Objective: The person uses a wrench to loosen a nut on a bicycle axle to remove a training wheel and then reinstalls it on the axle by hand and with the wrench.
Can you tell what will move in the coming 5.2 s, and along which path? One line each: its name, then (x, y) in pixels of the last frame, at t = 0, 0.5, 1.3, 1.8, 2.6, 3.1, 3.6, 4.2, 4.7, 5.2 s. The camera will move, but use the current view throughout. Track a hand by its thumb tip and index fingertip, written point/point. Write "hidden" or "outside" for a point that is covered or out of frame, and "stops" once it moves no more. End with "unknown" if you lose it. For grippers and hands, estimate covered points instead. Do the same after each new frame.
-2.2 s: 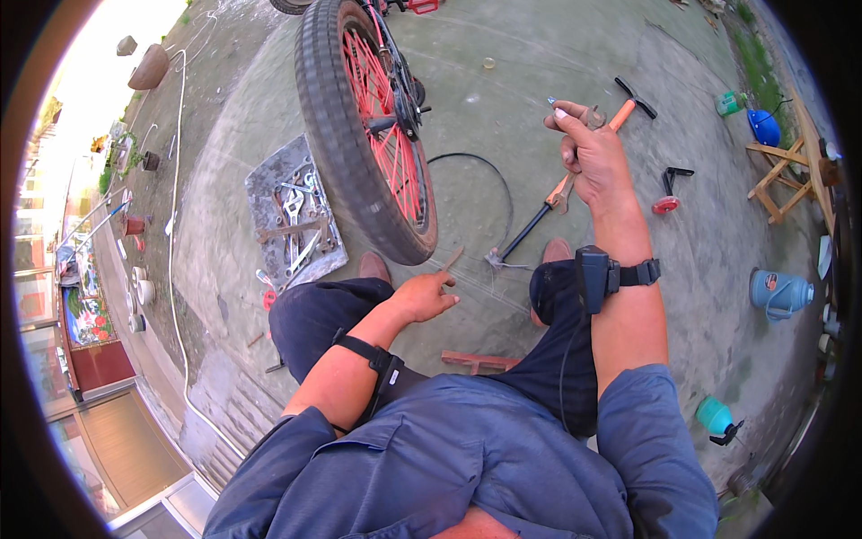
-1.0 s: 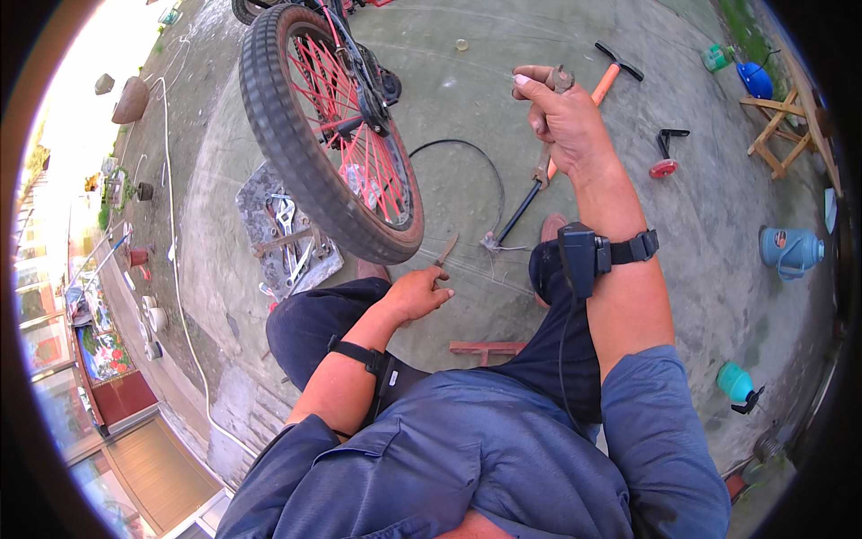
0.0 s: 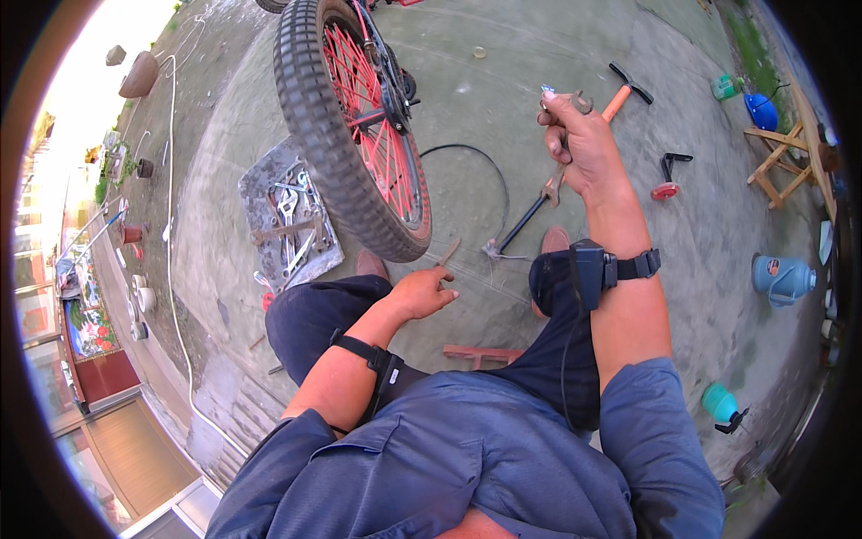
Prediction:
rusty open-end wrench: (566, 151) (564, 145) (559, 157) (545, 184) (482, 296) (388, 354) (394, 329) (438, 306) (457, 300) (461, 291)
small metal axle nut: hidden hidden (562, 122) (536, 155) (455, 259) hidden hidden hidden hidden hidden
left hand: (455, 295)/(448, 280) (457, 293)/(450, 276) (461, 293)/(454, 278) (472, 288)/(464, 273) (463, 341)/(481, 323) (387, 267)/(435, 295) (271, 339)/(270, 329) (264, 351)/(269, 347) (254, 309)/(253, 296) (278, 309)/(270, 299)
right hand: (548, 96)/(545, 104) (554, 113)/(542, 104) (578, 81)/(541, 102) (557, 112)/(515, 136) (509, 216)/(435, 225) (369, 332)/(351, 314) (374, 297)/(363, 289) (424, 275)/(412, 273) (448, 285)/(454, 282) (456, 272)/(463, 272)

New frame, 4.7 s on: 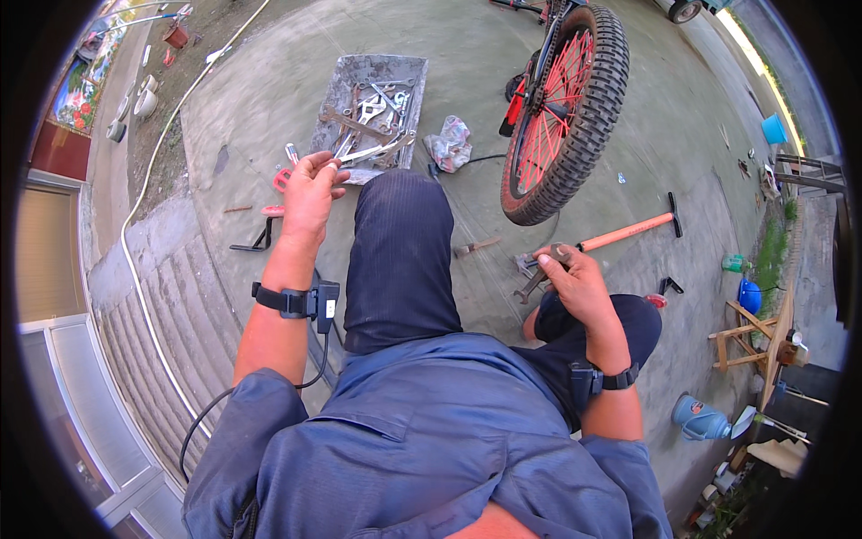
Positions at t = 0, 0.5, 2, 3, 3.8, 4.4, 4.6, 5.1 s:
rusty open-end wrench: (540, 275) (522, 274) hidden hidden hidden hidden hidden hidden
left hand: (330, 165)/(330, 154) (386, 180)/(380, 165) (511, 136)/(501, 139) (516, 148)/(507, 147) (362, 135)/(357, 137) (374, 192)/(372, 189) (372, 189)/(374, 186) (368, 185)/(362, 187)
right hand: (545, 259)/(542, 261) (531, 257)/(529, 260) (601, 113)/(629, 95) (603, 117)/(630, 103) (617, 103)/(631, 103) (648, 119)/(658, 112) (663, 125)/(672, 119) (680, 129)/(688, 125)

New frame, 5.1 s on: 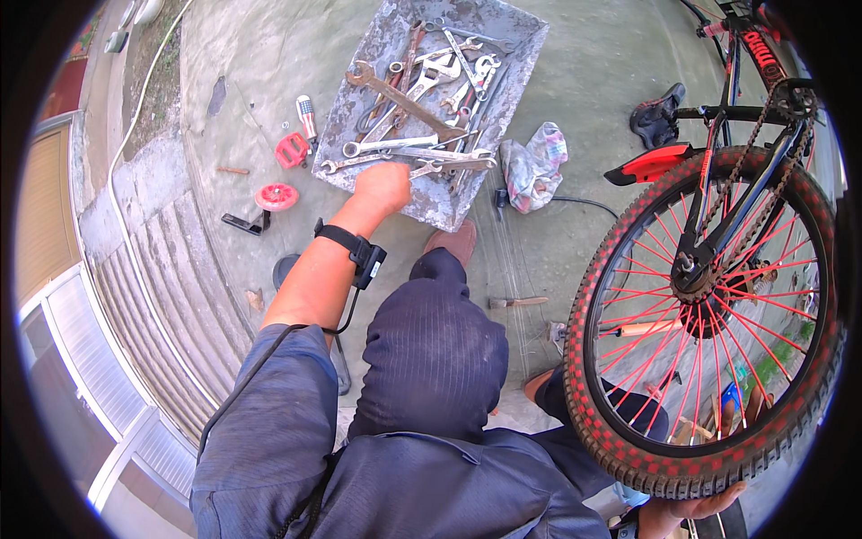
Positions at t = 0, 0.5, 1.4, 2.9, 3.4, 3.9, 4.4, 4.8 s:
rusty open-end wrench: hidden hidden hidden outside (605, 525) (577, 494) (672, 505) (726, 459)
silver open-end wrench: (353, 162) (353, 162) (335, 164) (587, 524) (511, 496) (590, 521) (646, 290) (630, 236)
left hand: (407, 185)/(399, 183) (419, 179)/(412, 176) (357, 175)/(358, 170) (562, 530)/(566, 521) (564, 475)/(562, 468) (594, 499)/(624, 503) (633, 312)/(628, 305) (616, 254)/(606, 254)
right hand: (738, 492)/(764, 450) (741, 494)/(767, 447) (744, 493)/(770, 442) (604, 538)/(588, 510) (627, 521)/(618, 513) (559, 488)/(557, 481) (659, 483)/(687, 471) (720, 450)/(748, 412)

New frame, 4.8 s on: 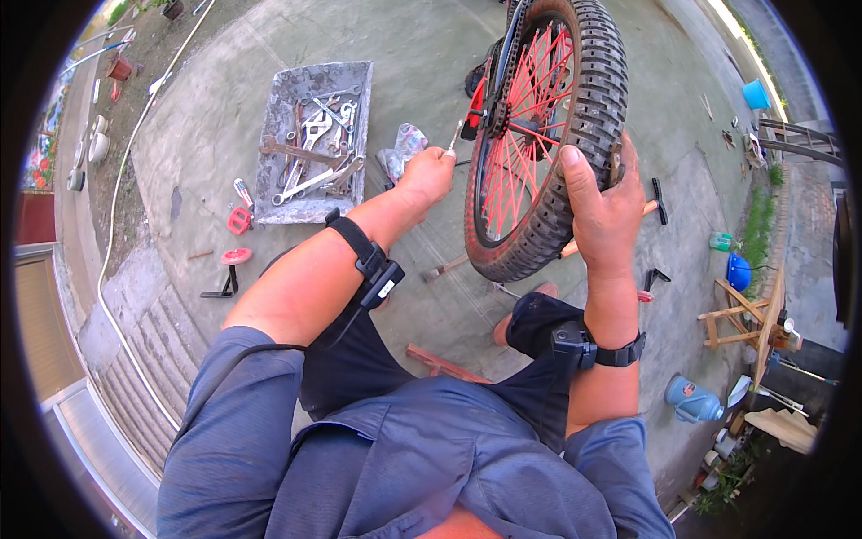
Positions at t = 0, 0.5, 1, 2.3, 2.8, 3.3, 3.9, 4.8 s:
rusty open-end wrench: (618, 167) (614, 156) (620, 158) (616, 165) (615, 186) (607, 182) (607, 193) (601, 188)
silver open-end wrench: (454, 139) (465, 139) (464, 135) (462, 126) (464, 139) (466, 156) (465, 67) (459, 99)
left hand: (453, 156)/(453, 165) (465, 154)/(465, 160) (461, 147)/(459, 146) (467, 137)/(465, 133) (473, 151)/(463, 155) (469, 177)/(462, 164) (482, 62)/(472, 80) (478, 115)/(477, 114)
right hand: (570, 148)/(589, 124) (563, 138)/(581, 113) (569, 142)/(585, 115) (568, 149)/(591, 113) (547, 171)/(586, 123) (548, 162)/(576, 123) (549, 172)/(580, 126) (544, 173)/(580, 124)

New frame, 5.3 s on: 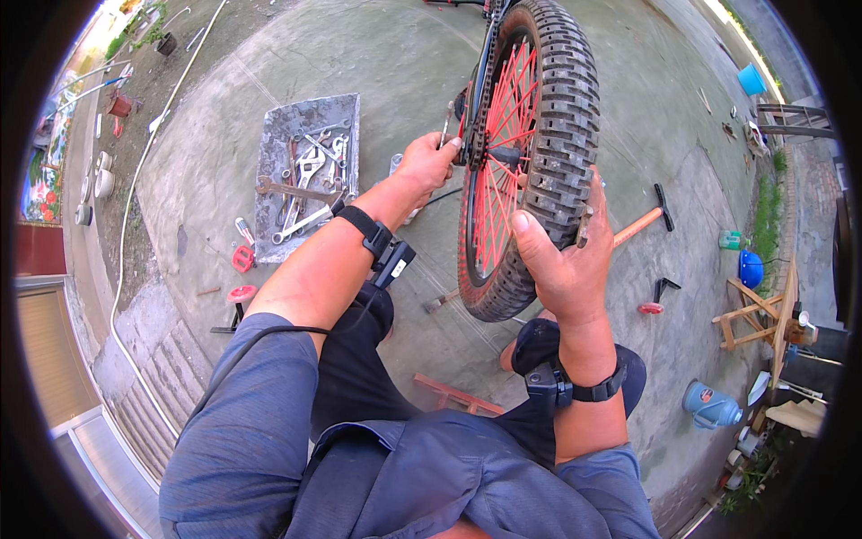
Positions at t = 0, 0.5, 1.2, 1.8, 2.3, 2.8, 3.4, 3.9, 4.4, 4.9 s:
rusty open-end wrench: (585, 226) (583, 227) (580, 227) (583, 228) (578, 231) (581, 227) (581, 243) (588, 256) (581, 244) (582, 242)
silver open-end wrench: (444, 132) (419, 110) (422, 119) (444, 184) (450, 182) (448, 184) (449, 97) (412, 120) (431, 160) (439, 174)
left hand: (458, 141)/(459, 149) (428, 104)/(416, 121) (431, 117)/(426, 115) (456, 185)/(457, 173) (460, 179)/(461, 168) (459, 180)/(459, 170) (459, 98)/(439, 69) (426, 118)/(409, 89) (456, 145)/(445, 130) (461, 144)/(446, 130)
right hand: (519, 217)/(562, 154) (515, 218)/(558, 155) (514, 219)/(555, 158) (516, 219)/(559, 156) (511, 221)/(553, 157) (518, 216)/(549, 165) (514, 228)/(551, 169) (518, 245)/(565, 166) (516, 226)/(552, 172) (513, 233)/(564, 166)

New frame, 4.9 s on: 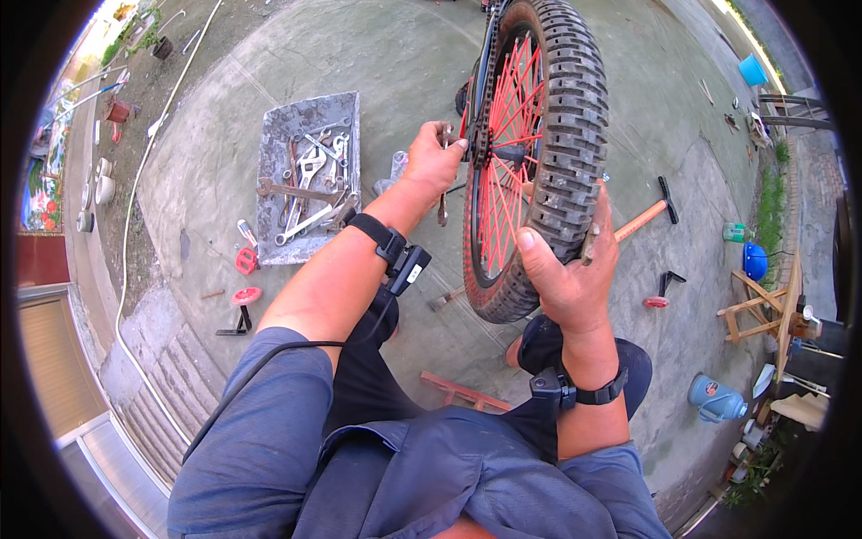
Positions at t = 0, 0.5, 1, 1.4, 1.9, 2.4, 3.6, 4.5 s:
silver open-end wrench: (443, 172) (443, 172) (440, 174) (441, 168) (418, 125) (451, 118) (450, 106) (444, 140)
left hand: (465, 142)/(449, 128) (465, 140)/(452, 126) (460, 148)/(450, 127) (458, 132)/(446, 123) (413, 92)/(414, 93) (466, 115)/(461, 104) (459, 77)/(446, 63) (461, 151)/(465, 137)

